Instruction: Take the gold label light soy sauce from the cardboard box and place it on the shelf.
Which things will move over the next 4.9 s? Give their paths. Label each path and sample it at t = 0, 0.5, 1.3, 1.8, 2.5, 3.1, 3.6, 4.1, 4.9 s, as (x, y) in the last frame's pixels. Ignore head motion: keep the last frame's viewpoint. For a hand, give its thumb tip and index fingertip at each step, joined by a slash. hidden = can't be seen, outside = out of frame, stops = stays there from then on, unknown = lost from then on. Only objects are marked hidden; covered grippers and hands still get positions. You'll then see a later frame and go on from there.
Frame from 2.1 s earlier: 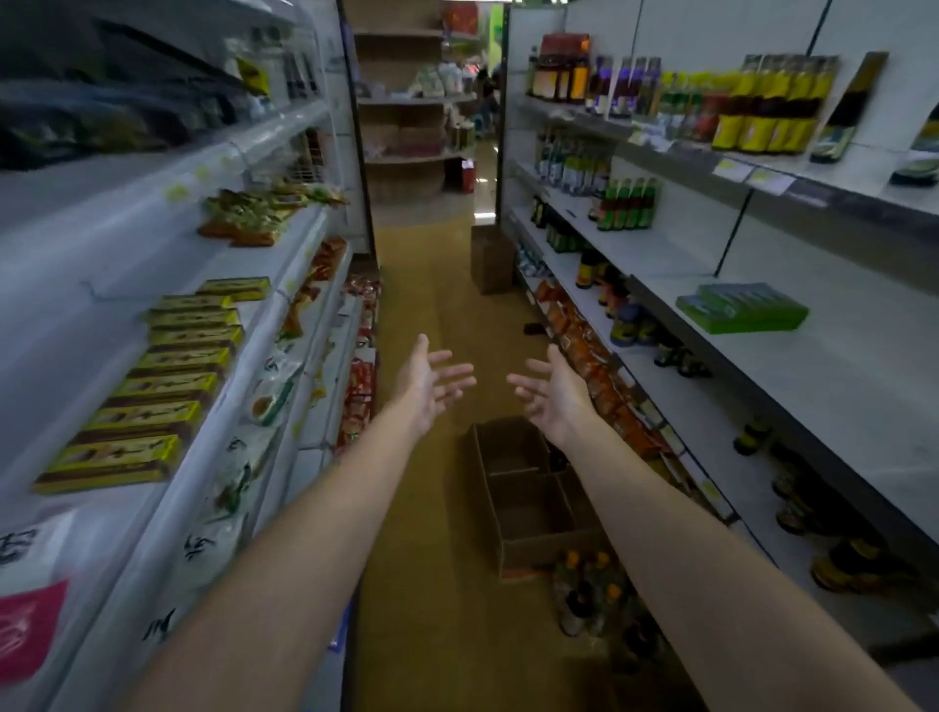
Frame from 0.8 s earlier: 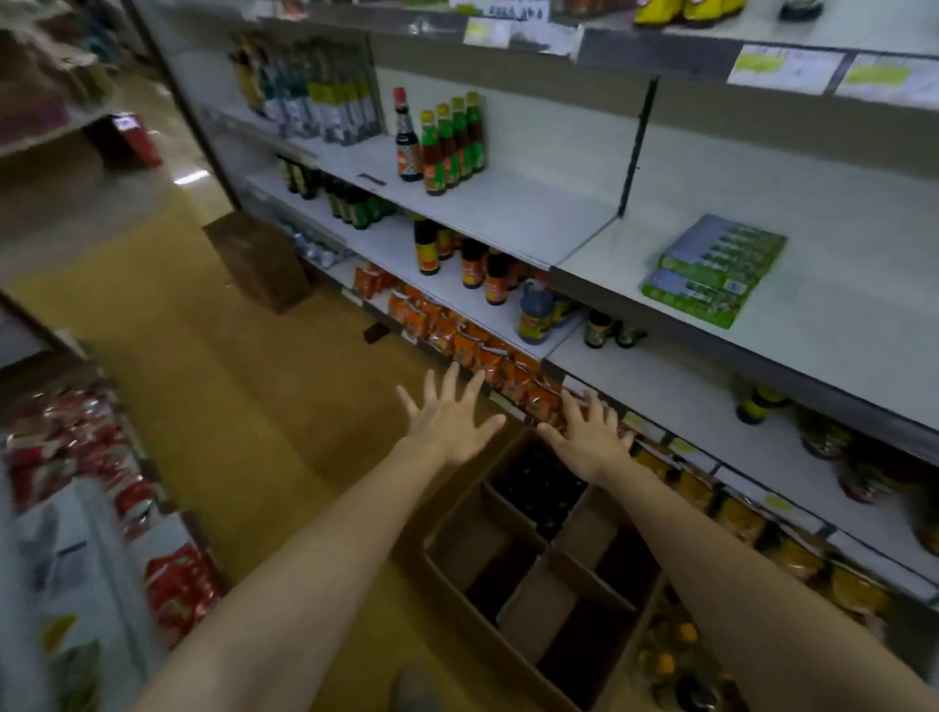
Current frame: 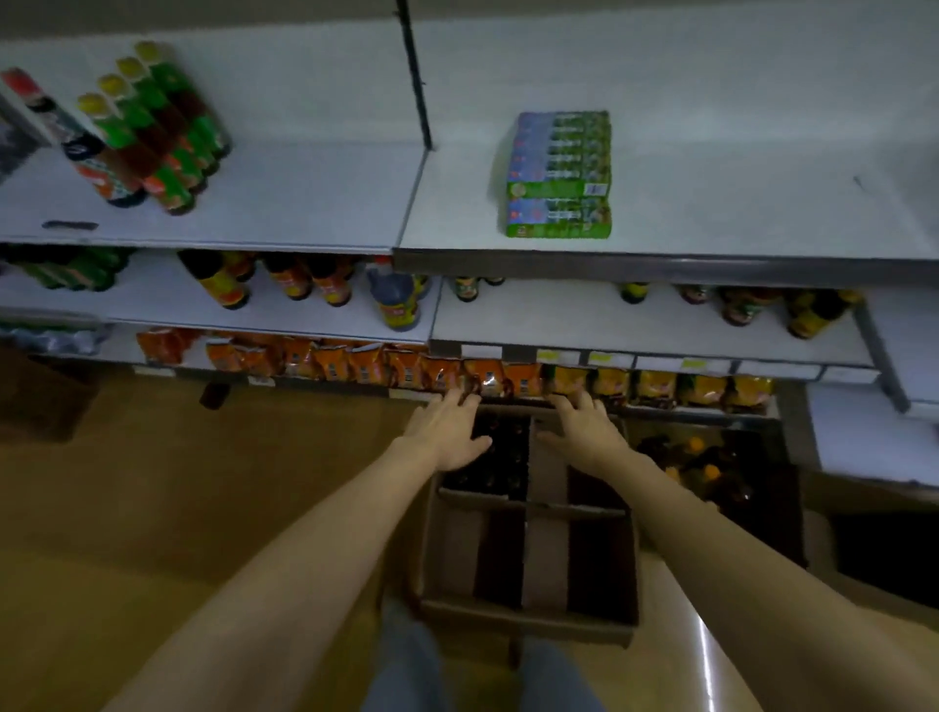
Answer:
gold label light soy sauce bottle: hidden (470, 461) (490, 484) (478, 475) (525, 398) hidden hidden hidden hidden
gold label light soy sauce bottle: hidden (492, 464) (507, 487) (505, 480) (576, 446) hidden hidden hidden hidden
left hand: (492, 434)/(476, 388) (449, 467)/(452, 433) (496, 480)/(497, 463) (499, 461)/(501, 453) (572, 374)/(565, 360) unknown
right hand: (538, 431)/(551, 390) (477, 484)/(500, 457) (506, 481)/(514, 469) (504, 466)/(509, 458) (613, 396)/(620, 414) unknown

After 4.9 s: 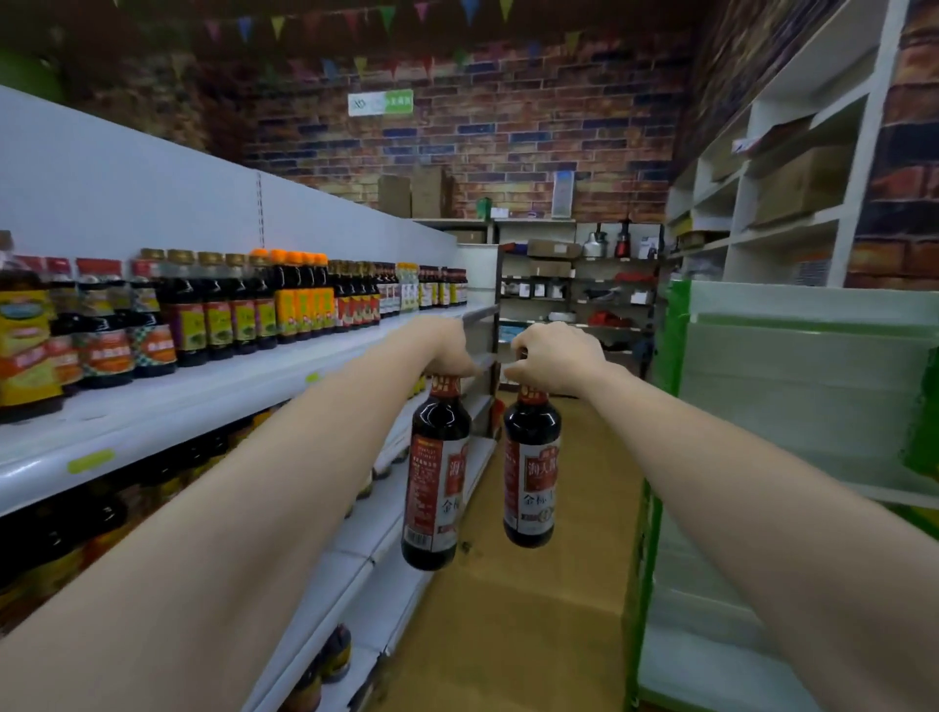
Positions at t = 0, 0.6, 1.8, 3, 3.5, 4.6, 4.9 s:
gold label light soy sauce bottle: (436, 467) (447, 343) (434, 288) (410, 295) stops
gold label light soy sauce bottle: (531, 455) (507, 355) (460, 297) (425, 296) (424, 295) (415, 297) (415, 297)
left hand: (479, 362)/(447, 365) (456, 292)/(444, 294) (435, 258)/(430, 260) (405, 269)/(407, 268) (411, 270)/(408, 270) (412, 314)/(399, 307) (415, 314)/(404, 307)
right hand: (509, 366)/(527, 373) (502, 306)/(511, 308) (458, 269)/(461, 272) (418, 271)/(420, 272) (417, 270)/(417, 272) (421, 315)/(416, 301) (420, 315)/(417, 299)

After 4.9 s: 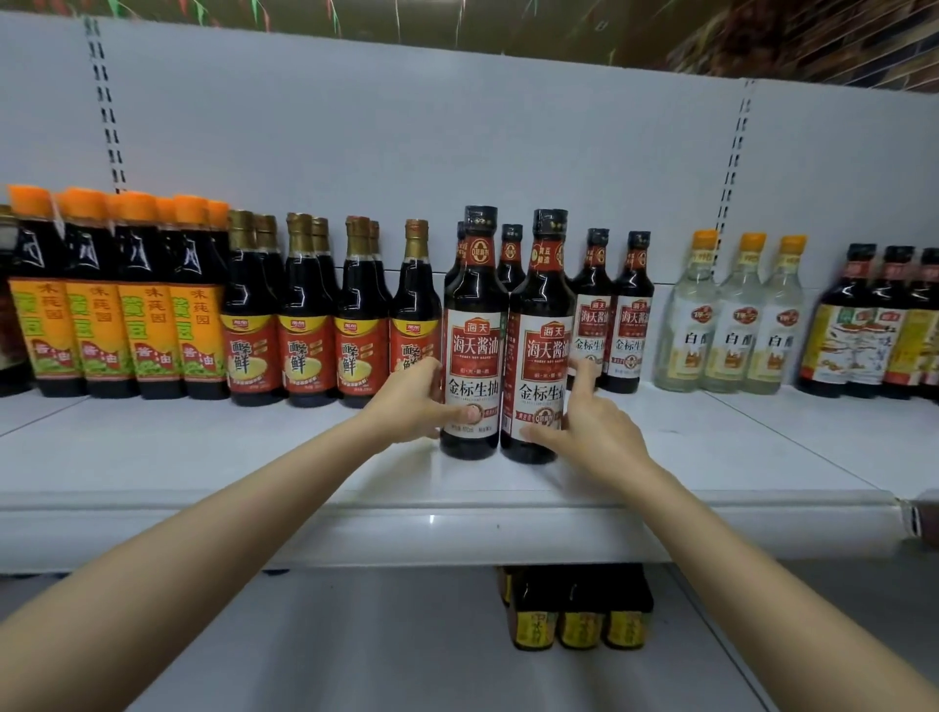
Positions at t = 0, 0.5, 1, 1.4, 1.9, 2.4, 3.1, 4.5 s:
gold label light soy sauce bottle: (474, 344) (477, 344) (493, 331) (478, 323) (471, 319) (470, 319) (469, 321) hidden
gold label light soy sauce bottle: (538, 348) (539, 349) (547, 334) (527, 326) (516, 322) (515, 321) (512, 323) hidden
left hand: (478, 414)/(461, 376) (474, 384)/(467, 260) (488, 363)/(485, 258) (475, 350)/(471, 257) (474, 346)/(465, 260) (477, 348)/(465, 260) (468, 345)/(464, 259) unknown
right hand: (521, 425)/(564, 357) (529, 383)/(551, 267) (540, 364)/(555, 270) (523, 354)/(539, 271) (512, 348)/(528, 271) stops

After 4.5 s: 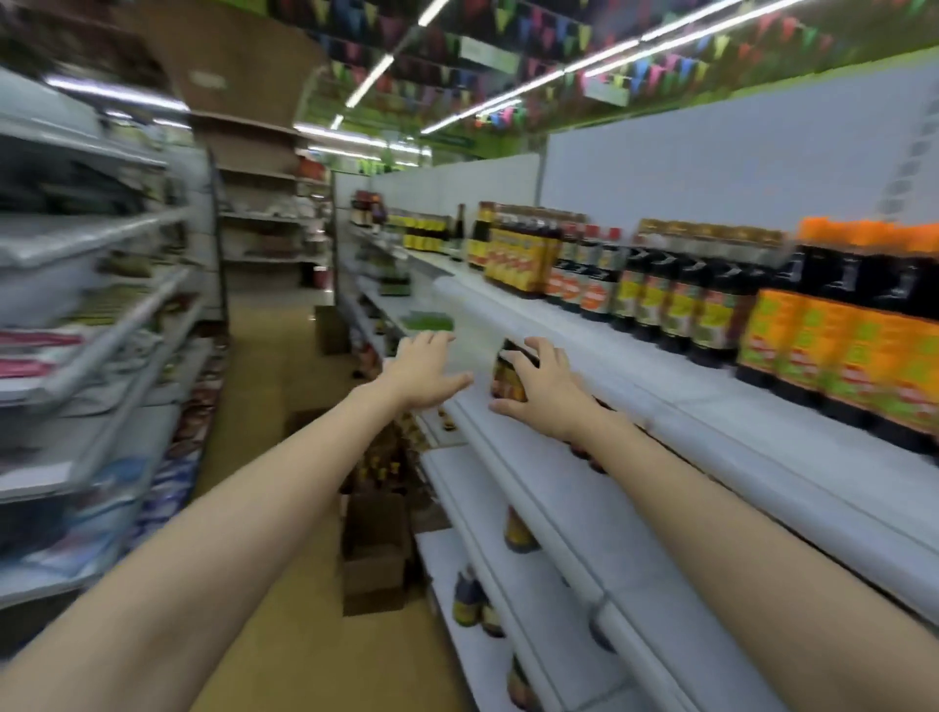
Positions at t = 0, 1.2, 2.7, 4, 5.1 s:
left hand: (473, 373)/(452, 335) (269, 348)/(246, 325) (274, 303)/(272, 293) (324, 284)/(331, 279) (335, 357)/(347, 359)
right hand: (488, 399)/(504, 352) (306, 337)/(327, 321) (284, 305)/(298, 294) (329, 288)/(341, 283) (328, 358)/(341, 361)

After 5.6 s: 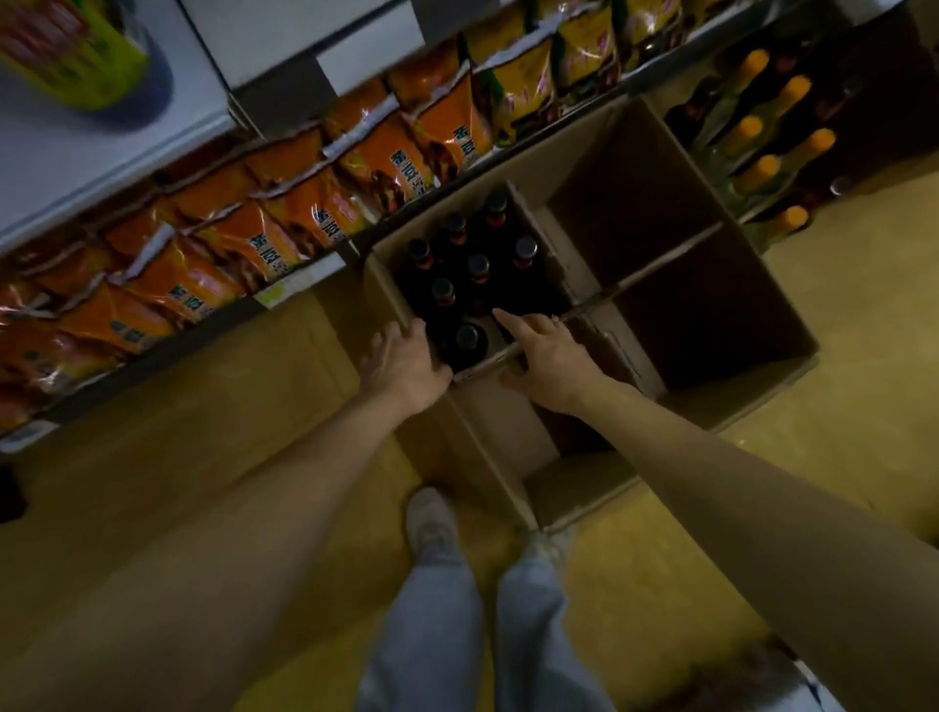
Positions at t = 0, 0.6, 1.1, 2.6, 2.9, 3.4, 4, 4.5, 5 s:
gold label light soy sauce bottle: (467, 345) (455, 347) (481, 330) hidden hidden hidden hidden hidden hidden
left hand: (446, 363)/(419, 321) (461, 290)/(447, 275) (452, 257)/(439, 256) unknown
right hand: (497, 371)/(497, 302) (446, 336)/(452, 305) (484, 302)/(498, 289) unknown

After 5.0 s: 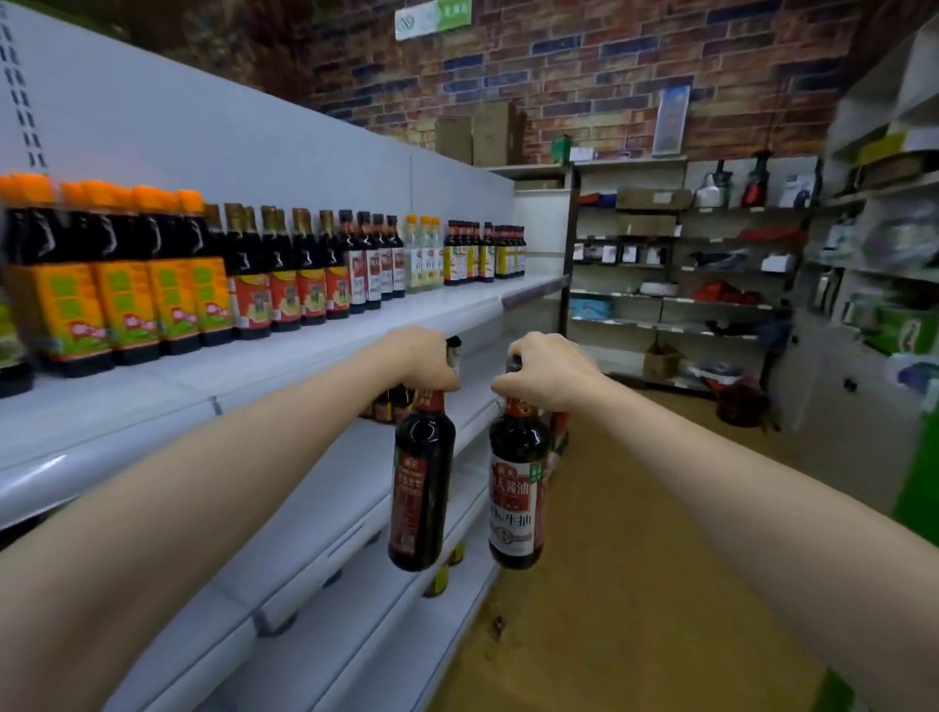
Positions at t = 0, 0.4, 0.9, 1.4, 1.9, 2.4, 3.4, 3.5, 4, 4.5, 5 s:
gold label light soy sauce bottle: (423, 473) (455, 313) (434, 252) (424, 267) (410, 268) (414, 267) (420, 268) (422, 267) (415, 267) (401, 266) (389, 265)
gold label light soy sauce bottle: (518, 476) (521, 339) (480, 258) (456, 265) (440, 265) (437, 265) (443, 265) (447, 264) (441, 264) (420, 263) (404, 263)
left hand: (455, 378)/(428, 376) (469, 245)/(454, 245) (439, 199)/(431, 196) (425, 220)/(423, 217) (414, 229)/(407, 230) (422, 225)/(399, 223) (433, 267)/(400, 238) (434, 269)/(407, 235) (423, 266)/(400, 240) (409, 263)/(385, 238) (395, 264)/(372, 241)
right hand: (493, 379)/(525, 380) (508, 278)/(526, 279) (475, 213)/(490, 217) (444, 224)/(454, 224) (428, 226)/(436, 225) (426, 226)/(426, 219) (439, 255)/(439, 235) (441, 274)/(445, 236) (443, 273)/(440, 238) (422, 273)/(420, 237) (404, 273)/(404, 238)

